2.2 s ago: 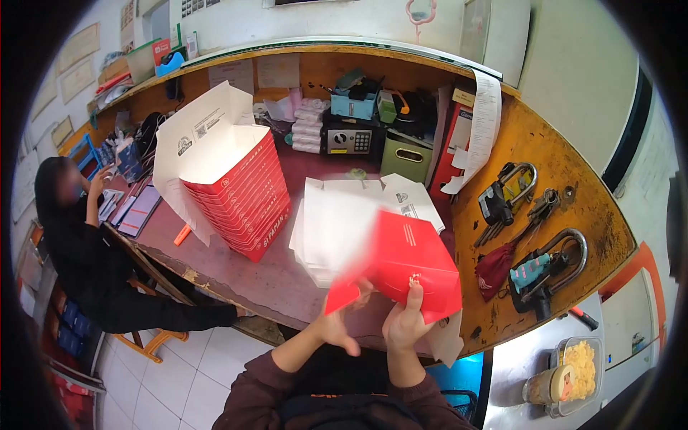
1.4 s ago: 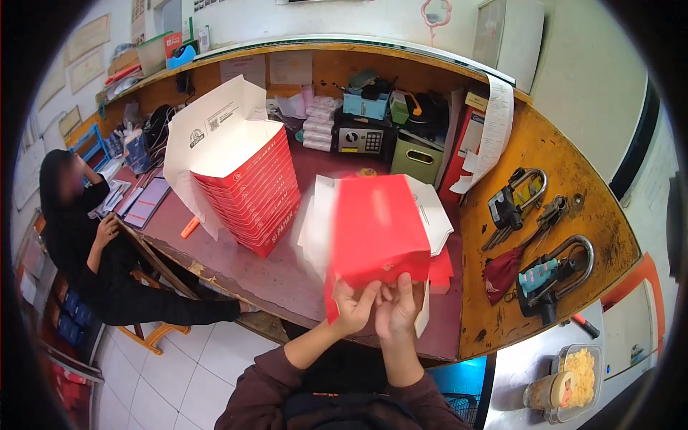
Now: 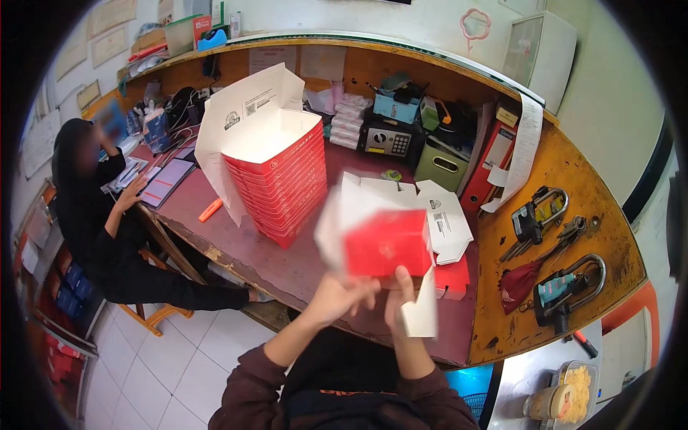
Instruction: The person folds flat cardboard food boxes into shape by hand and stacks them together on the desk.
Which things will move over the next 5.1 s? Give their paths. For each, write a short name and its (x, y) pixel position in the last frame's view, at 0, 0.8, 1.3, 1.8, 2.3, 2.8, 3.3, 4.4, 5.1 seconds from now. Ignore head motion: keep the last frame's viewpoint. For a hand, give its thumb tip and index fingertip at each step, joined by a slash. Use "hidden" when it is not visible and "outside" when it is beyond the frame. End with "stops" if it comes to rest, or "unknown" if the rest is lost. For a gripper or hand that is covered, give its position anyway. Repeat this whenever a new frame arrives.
red and white cardboard food box: (385, 245) (263, 107) (238, 120) (249, 122) (254, 133) (271, 135) stops
red and white cardboard food box: (400, 204) (400, 204) (400, 204) (400, 204) (400, 204) (400, 204) (400, 204) (423, 238) (459, 256)
left hand: (371, 284)/(367, 287) (256, 183)/(248, 162) (243, 166)/(244, 162) (252, 172)/(258, 166) (230, 166)/(230, 154) (275, 173)/(250, 154) (375, 250)/(378, 222) (415, 261)/(408, 230) (411, 265)/(420, 252)
right hand: (397, 270)/(417, 248) (293, 158)/(303, 148) (252, 150)/(263, 137) (241, 149)/(254, 144) (247, 137)/(261, 144) (289, 104)/(303, 106) (396, 175)/(382, 172) (467, 279)/(481, 272) (430, 295)/(454, 277)

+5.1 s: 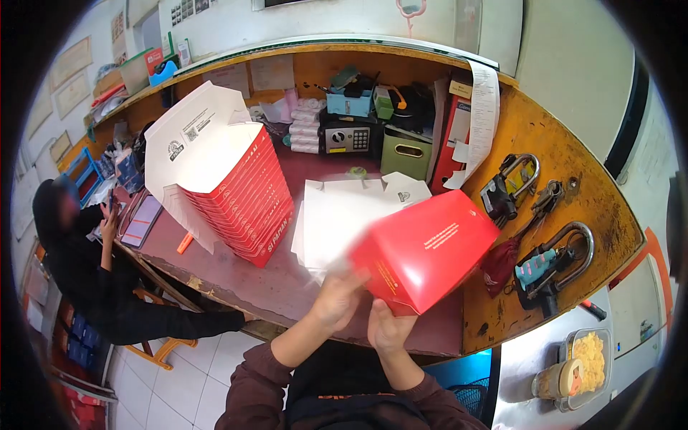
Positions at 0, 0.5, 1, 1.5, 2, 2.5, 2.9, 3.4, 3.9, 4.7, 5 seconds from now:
red and white cardboard food box: (419, 249) (365, 271) (386, 259) (365, 240) (354, 241) (357, 240) (360, 258) (339, 225) (169, 152) (191, 156) (195, 154)
left hand: (362, 269)/(374, 253) (290, 238)/(307, 232) (366, 318)/(373, 278) (356, 282)/(356, 267) (348, 277)/(347, 262) (352, 275)/(355, 261) (343, 279)/(343, 284) (310, 249)/(308, 232) (195, 204)/(197, 192) (196, 198)/(196, 193) (201, 199)/(203, 194)
right hand: (387, 298)/(413, 273) (437, 278)/(424, 268) (401, 285)/(415, 266) (396, 277)/(414, 260) (381, 278)/(397, 256) (385, 277)/(390, 255) (361, 283)/(389, 254) (314, 282)/(325, 265) (176, 176)/(188, 160) (207, 181)/(211, 168) (204, 185)/(218, 169)

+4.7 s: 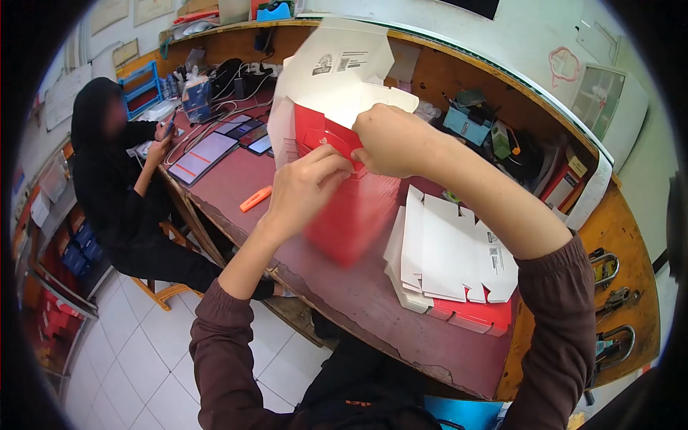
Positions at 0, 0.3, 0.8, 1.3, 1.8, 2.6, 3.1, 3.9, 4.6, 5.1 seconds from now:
red and white cardboard food box: (457, 247) (457, 247) (457, 247) (457, 247) (457, 247) (492, 243) (515, 268) (534, 300) (531, 328) (516, 279)
left hand: (340, 175)/(345, 169) (351, 179)/(356, 174) (310, 166)/(316, 153) (365, 187)/(343, 149) (381, 204)/(374, 168) (476, 241)/(472, 245) (496, 311)/(502, 289) (487, 285)/(490, 284) (479, 321)/(501, 336) (497, 310)/(501, 290)
right hand: (367, 161)/(375, 148) (361, 165)/(380, 151) (341, 153)/(338, 147) (383, 96)/(396, 103) (495, 131)/(466, 136) (467, 313)/(449, 306) (533, 330)/(536, 332) (464, 345)/(491, 320) (530, 343)/(539, 326) (552, 340)/(547, 322)

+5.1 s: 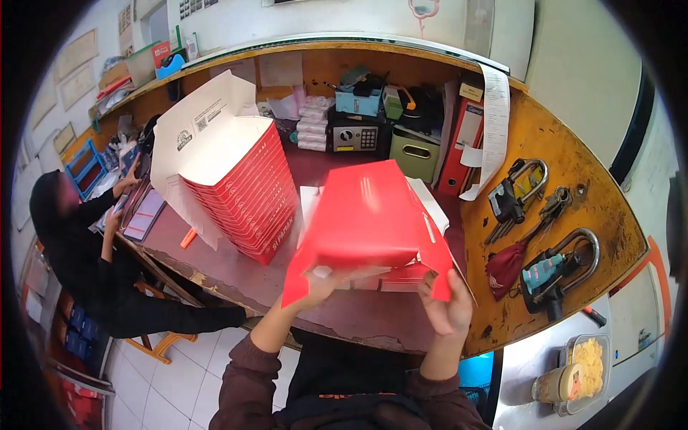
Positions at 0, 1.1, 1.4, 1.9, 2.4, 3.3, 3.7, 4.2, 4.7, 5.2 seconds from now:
red and white cardboard food box: (368, 224) (395, 247) (296, 186) (176, 140) (186, 150) (207, 139) (222, 142) (216, 139) (222, 138) (222, 138)
red and white cardboard food box: (428, 204) (428, 204) (428, 204) (428, 204) (428, 204) (428, 204) (428, 204) (428, 204) (365, 218) (353, 168)
left hand: (355, 261)/(353, 240) (356, 289)/(321, 236) (275, 224)/(290, 223) (200, 191)/(200, 186) (200, 191)/(200, 187) (207, 183)/(181, 161) (223, 179)/(203, 176) (234, 185)/(218, 171) (372, 258)/(367, 250) (346, 209)/(346, 191)
right hand: (461, 277)/(440, 259) (368, 270)/(381, 242) (314, 257)/(320, 248) (190, 167)/(201, 152) (199, 178)/(211, 162) (205, 103)/(226, 100) (242, 106)/(252, 104) (300, 73)/(303, 75) (391, 254)/(380, 253) (406, 257)/(400, 247)

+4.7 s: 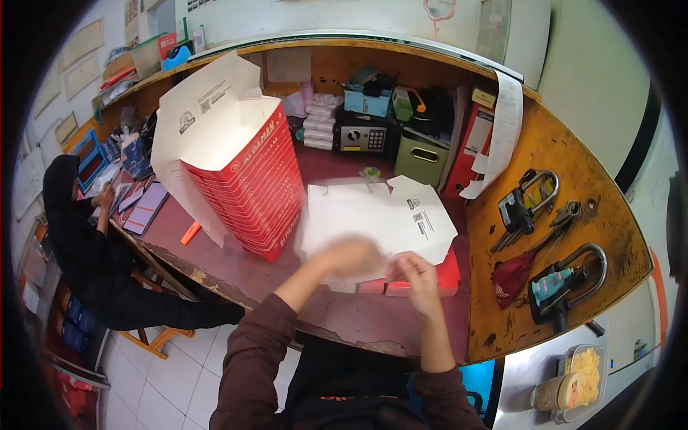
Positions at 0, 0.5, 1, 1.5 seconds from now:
red and white cardboard food box: (376, 224) (363, 173) (398, 234) (429, 250)
left hand: (379, 263)/(374, 254) (358, 214)/(358, 196) (386, 263)/(385, 241) (373, 259)/(385, 247)
right hand: (401, 261)/(389, 259) (417, 265)/(411, 255) (448, 277)/(451, 265) (390, 303)/(421, 274)

